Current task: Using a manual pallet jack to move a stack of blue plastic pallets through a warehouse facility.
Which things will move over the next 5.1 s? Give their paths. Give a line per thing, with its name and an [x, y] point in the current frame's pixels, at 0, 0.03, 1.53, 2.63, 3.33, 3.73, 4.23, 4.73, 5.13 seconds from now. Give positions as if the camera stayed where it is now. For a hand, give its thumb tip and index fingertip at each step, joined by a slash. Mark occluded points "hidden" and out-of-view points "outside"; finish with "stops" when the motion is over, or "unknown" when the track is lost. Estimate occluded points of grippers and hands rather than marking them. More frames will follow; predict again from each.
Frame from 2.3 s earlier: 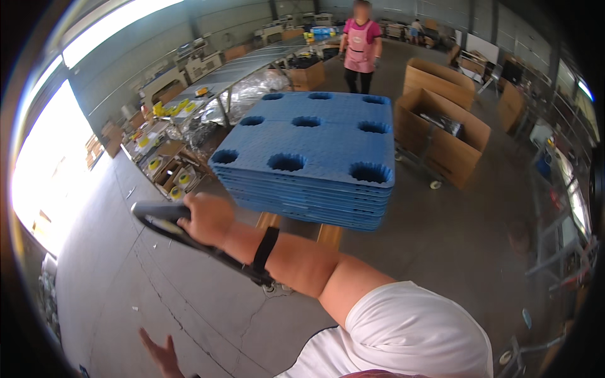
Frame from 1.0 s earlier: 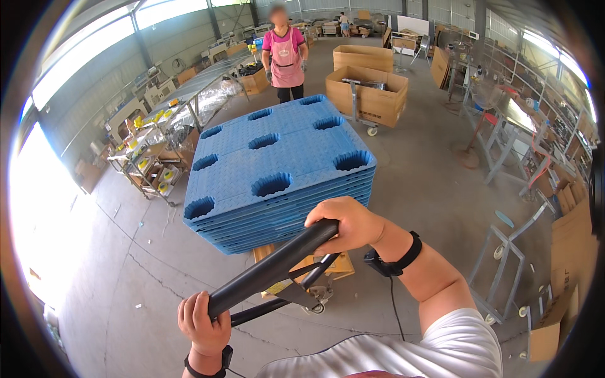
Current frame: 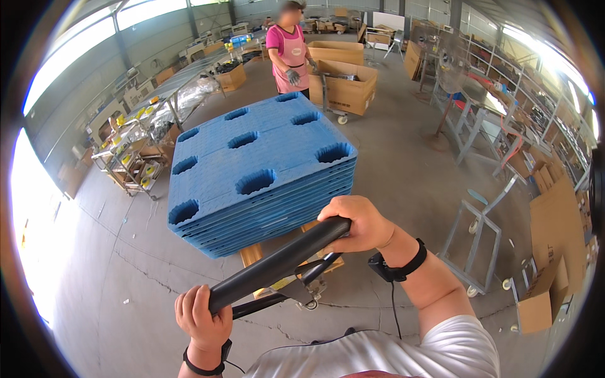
yellow manual pallet jack with black handle: [293, 272] [296, 271] [284, 251] [286, 292] [283, 330] [285, 346] [322, 363] outside outside
stack of blue plastic pallets: [260, 170] [261, 168] [259, 164] [251, 198] [241, 238] [231, 259] [287, 278] [245, 326] [223, 323]
left hand: [215, 296]/[206, 284] [214, 296]/[205, 285] [216, 292]/[205, 280] [209, 291]/[199, 281] [200, 297]/[190, 287] [193, 304]/[182, 291] [190, 317]/[178, 309] [192, 340]/[179, 313] [189, 328]/[180, 307]
right hand: [327, 246]/[324, 220] [327, 246]/[324, 219] [325, 243]/[322, 215] [320, 255]/[320, 229] [313, 292]/[324, 270] [307, 310]/[321, 288] [314, 338]/[331, 321] [326, 363]/[349, 338] outside

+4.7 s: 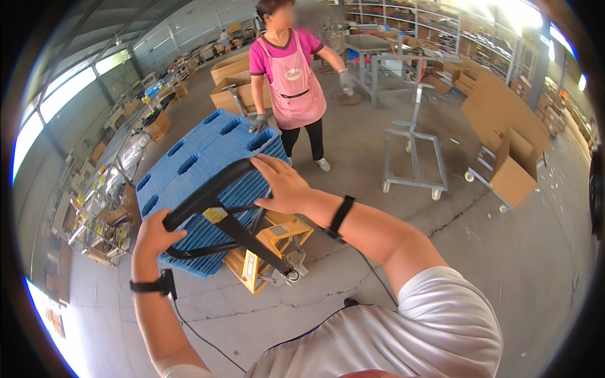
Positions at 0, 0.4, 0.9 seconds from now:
yellow manual pallet jack with black handle: [268, 248] [268, 276] [309, 325]
stack of blue plastic pallets: [203, 181] [197, 207] [232, 277]
left hand: [181, 230]/[170, 214] [178, 221]/[171, 210] [214, 267]/[204, 251]
right hand: [259, 198]/[255, 162] [379, 312]/[384, 295] outside

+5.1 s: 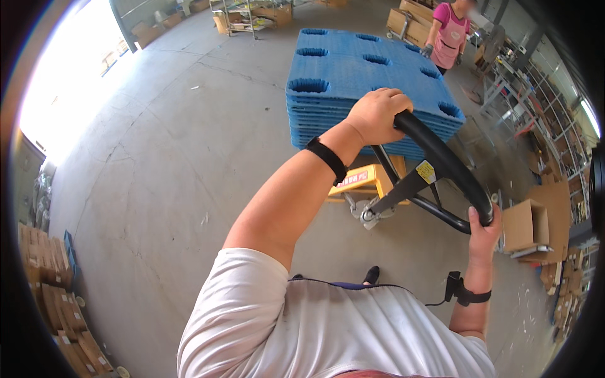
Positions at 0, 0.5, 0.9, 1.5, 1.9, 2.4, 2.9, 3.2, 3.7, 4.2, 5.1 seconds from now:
yellow manual pallet jack with black handle: [369, 180] [363, 222] [421, 258] [472, 240] [484, 242] [488, 219] [499, 213] [511, 215] [520, 206] [492, 240] outside
stack of blue plastic pallets: [371, 83] [379, 125] [444, 190] [490, 180] [368, 96] stops
left hand: [403, 127]/[409, 108] [334, 189]/[339, 172] [337, 277]/[346, 277] [404, 288]/[425, 277] [471, 178]/[482, 142] [482, 178]/[485, 140] [494, 187]/[504, 159] [500, 203]/[515, 179] [504, 184]/[519, 154] [496, 208]/[515, 175] outside
right hand: [472, 206]/[482, 199] [413, 273]/[429, 265] [420, 328]/[431, 321] [478, 312]/[486, 297] [517, 203]/[522, 185] [517, 188]/[522, 176] [520, 184]/[527, 176] [524, 197]/[531, 189] [533, 200]/[539, 191] [530, 219]/[535, 212] outside

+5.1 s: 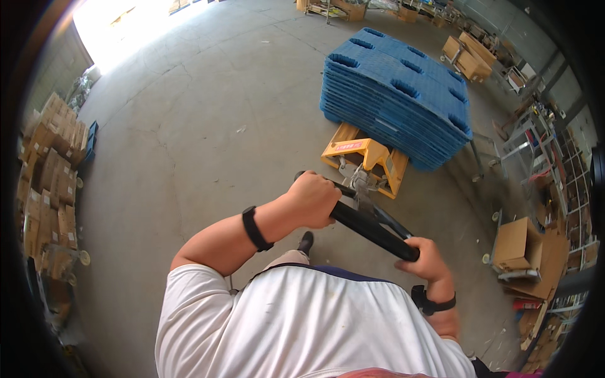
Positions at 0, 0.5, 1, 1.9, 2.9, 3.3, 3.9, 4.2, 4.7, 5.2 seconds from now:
yellow manual pallet jack with black handle: [367, 157] [281, 210] [149, 229] [111, 145] [124, 77] [136, 56] [162, 30] [174, 23] [189, 16] [199, 7]
left hand: [331, 214]/[327, 200] [209, 285]/[214, 264] [130, 294]/[131, 284] [94, 195]/[97, 193] [107, 119]/[108, 121] [120, 91]/[121, 93] [144, 58]/[146, 57] [154, 47]/[156, 46] [192, 20]/[193, 21] [207, 10]/[210, 11]
right hand: [396, 265]/[401, 251] [299, 320]/[318, 309] [150, 281]/[158, 284] [98, 181]/[101, 185] [123, 78]/[124, 82] [144, 50]/[144, 53] [178, 18]/[178, 21] [187, 10]/[189, 10] [191, 3]/[191, 3] outside

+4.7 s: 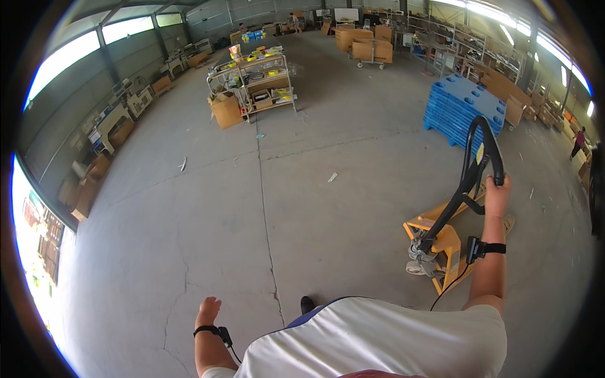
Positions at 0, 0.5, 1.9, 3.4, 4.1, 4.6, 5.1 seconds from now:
yellow manual pallet jack with black handle: [438, 241] [342, 213] [143, 206] [150, 199] [172, 312] [257, 365] outside
left hand: [222, 297]/[221, 296] [206, 235]/[205, 232] [150, 175]/[148, 171] [165, 200]/[169, 192] [197, 347]/[200, 342] outside outside
right hand: [493, 174]/[500, 171] [389, 157]/[402, 150] [134, 244]/[130, 235] [114, 248]/[111, 250] outside unknown

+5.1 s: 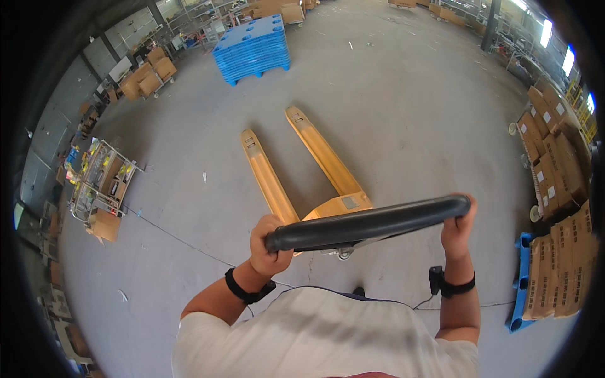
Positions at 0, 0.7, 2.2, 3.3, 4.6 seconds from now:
yellow manual pallet jack with black handle: [331, 208] [291, 114] [204, 68] [214, 48] [230, 40]
stack of blue plastic pallets: [251, 48] [251, 48] [251, 48] [251, 48] [228, 25]
left hand: [290, 235]/[281, 225] [268, 153]/[256, 137] [170, 90]/[170, 93] [202, 44]/[201, 44] [217, 76]/[218, 75]
right hand: [450, 205]/[455, 194] [359, 87]/[358, 77] [222, 68]/[221, 60] [236, 27]/[240, 21] [233, 70]/[233, 70]

